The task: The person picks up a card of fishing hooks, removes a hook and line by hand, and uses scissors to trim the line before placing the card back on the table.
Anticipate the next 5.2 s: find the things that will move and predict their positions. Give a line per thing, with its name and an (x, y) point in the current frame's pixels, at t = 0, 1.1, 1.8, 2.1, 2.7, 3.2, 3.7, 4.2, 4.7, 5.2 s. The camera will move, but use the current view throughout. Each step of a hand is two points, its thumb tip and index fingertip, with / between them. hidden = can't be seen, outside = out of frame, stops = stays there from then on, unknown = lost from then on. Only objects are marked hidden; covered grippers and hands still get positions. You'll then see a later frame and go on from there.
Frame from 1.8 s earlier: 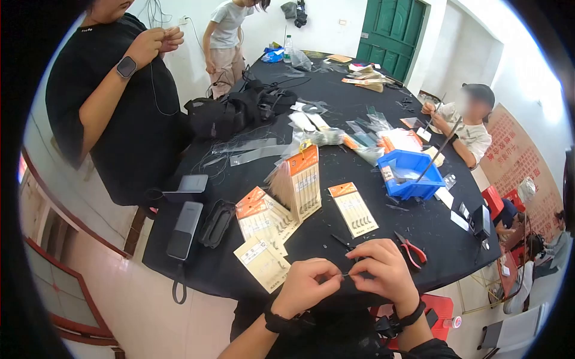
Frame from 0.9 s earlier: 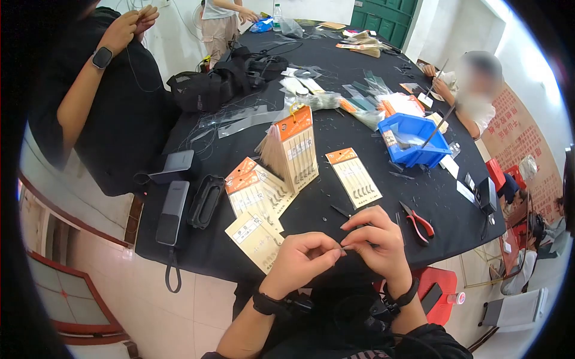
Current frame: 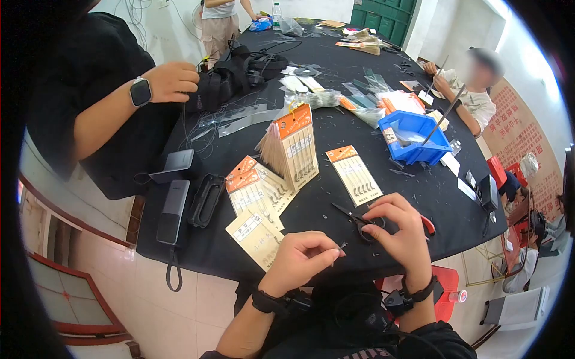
black scissors: (356, 219) (402, 228) (370, 256) (366, 258) (365, 257) (367, 255) (367, 255) (366, 255) (366, 255) (381, 237)
fishing hook with line: (343, 246) (335, 237) (339, 239) (340, 240) (342, 242) (343, 244) (343, 246) (342, 244) stops
right hand: (366, 231)/(371, 219) (403, 224)/(386, 241) (374, 274)/(387, 264) (373, 275)/(386, 265) (374, 272)/(385, 261) (377, 270)/(386, 257) (378, 271)/(385, 259) (378, 271)/(386, 260) (374, 269)/(383, 263) (382, 248)/(391, 244)

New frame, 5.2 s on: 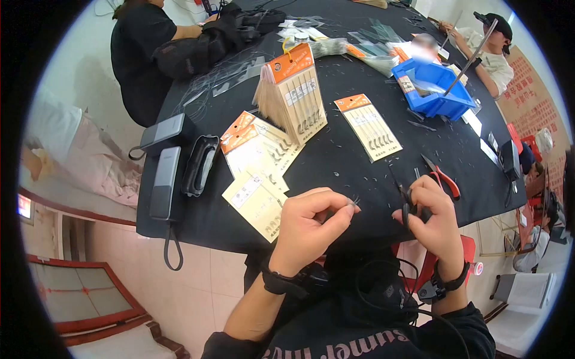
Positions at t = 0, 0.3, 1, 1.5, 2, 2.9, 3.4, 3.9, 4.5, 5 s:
black scissors: (403, 199) (420, 179) (427, 187) (419, 170) (424, 196) (382, 215) stops
right hand: (404, 213)/(415, 209) (414, 207)/(413, 187) (424, 209)/(429, 183) (425, 190)/(420, 164) (415, 205)/(428, 197) (392, 232)/(401, 221) (395, 231)/(401, 218) stops

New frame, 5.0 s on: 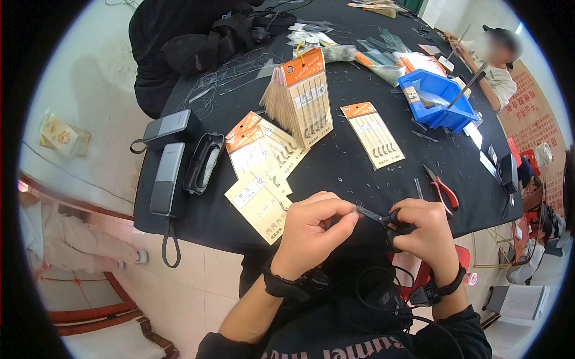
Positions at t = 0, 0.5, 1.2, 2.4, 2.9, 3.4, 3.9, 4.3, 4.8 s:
black scissors: (385, 221) (384, 220) (415, 196) (389, 221) (388, 239) (382, 243) (375, 247) (376, 248) (423, 197)
fishing hook with line: (358, 209) (358, 207) (357, 205) (359, 209) (363, 219) (362, 221) (360, 223) (360, 222) (360, 213)
right hand: (396, 234)/(402, 223) (393, 234)/(401, 225) (396, 217)/(411, 205) (396, 238)/(406, 225) (377, 226)/(376, 219) (373, 231)/(369, 224) (368, 234)/(362, 228) (369, 232)/(361, 225) (394, 218)/(412, 210)

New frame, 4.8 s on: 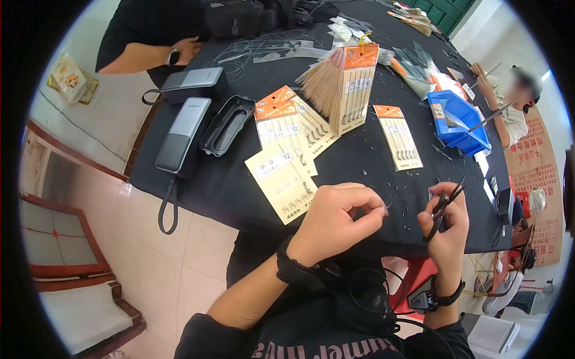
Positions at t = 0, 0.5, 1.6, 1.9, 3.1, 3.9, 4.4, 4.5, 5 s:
black scissors: (443, 205) (411, 224) (401, 226) (401, 226) (401, 227) (419, 194) (409, 202) (406, 197) (404, 198)
fishing hook with line: (387, 207) (387, 206) (384, 205) (384, 204) (384, 205) (388, 207) (411, 233) (444, 256) (434, 243)
left hand: (377, 212)/(380, 213) (378, 212)/(379, 211) (379, 212)/(377, 210) (378, 212)/(377, 210) (378, 212)/(376, 210) (380, 213)/(382, 211) (405, 239)/(407, 241) (439, 259)/(439, 260) (428, 246)/(431, 245)
right hand: (414, 219)/(429, 215) (402, 235)/(418, 234) (394, 239)/(412, 239) (394, 240)/(414, 241) (394, 240)/(417, 242) (408, 211)/(423, 210) (402, 208)/(408, 214) (401, 215)/(406, 226) (403, 230)/(406, 223)

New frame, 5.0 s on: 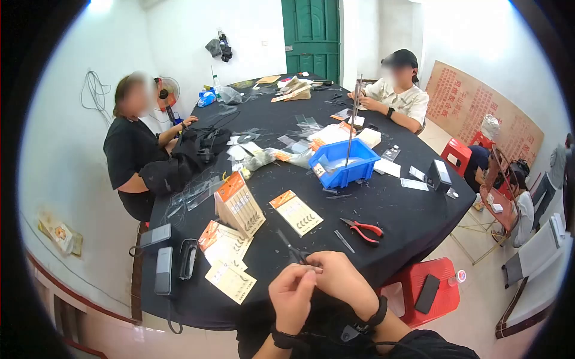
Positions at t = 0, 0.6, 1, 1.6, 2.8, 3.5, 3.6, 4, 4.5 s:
black scissors: (296, 253) (312, 244) stops
fishing hook with line: (317, 268) (302, 262) (317, 265) (331, 244) (331, 261) (334, 262) (327, 268) (315, 273) (308, 275)
left hand: (312, 273)/(315, 271) (296, 264)/(302, 265) (310, 271)/(315, 273) (300, 262)/(306, 251) (309, 292)/(302, 302) (264, 275)/(279, 268) (279, 274)/(290, 264) (307, 277)/(312, 278) (300, 278)/(305, 278)
right hand: (303, 272)/(310, 266) (316, 249)/(316, 238) (319, 266)/(316, 258) (339, 235)/(342, 236) (338, 243)/(344, 243) (334, 255)/(338, 254) (326, 261)/(331, 260) (314, 269)/(317, 266) (309, 274)/(308, 265)

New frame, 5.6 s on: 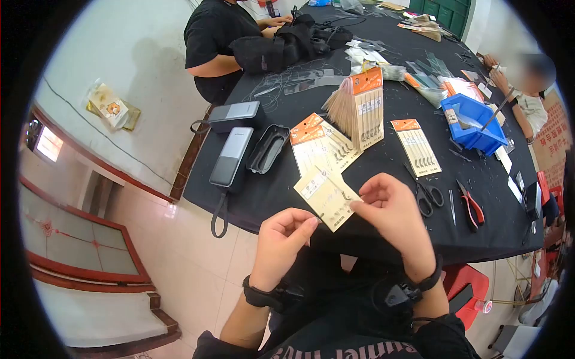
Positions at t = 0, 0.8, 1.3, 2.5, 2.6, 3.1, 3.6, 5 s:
fishing hook with line: (320, 219) (389, 221) (400, 215) (400, 216) (400, 217) (403, 219) stops
pale yellow hook card: (328, 197) (390, 214) (399, 216) (401, 220) stops
left hand: (315, 219)/(317, 220) (383, 222)/(380, 224) (391, 216)/(387, 216) (377, 222)/(375, 223) (374, 226)/(372, 226) (375, 231)/(375, 222) (375, 230)/(370, 228) (368, 227)/(361, 226)
right hand: (355, 203)/(362, 196) (420, 197)/(419, 177) (419, 200)/(419, 178) (422, 201)/(422, 183) (423, 202)/(423, 184) (423, 206)/(425, 184) (424, 205)/(425, 182) (428, 206)/(432, 181)

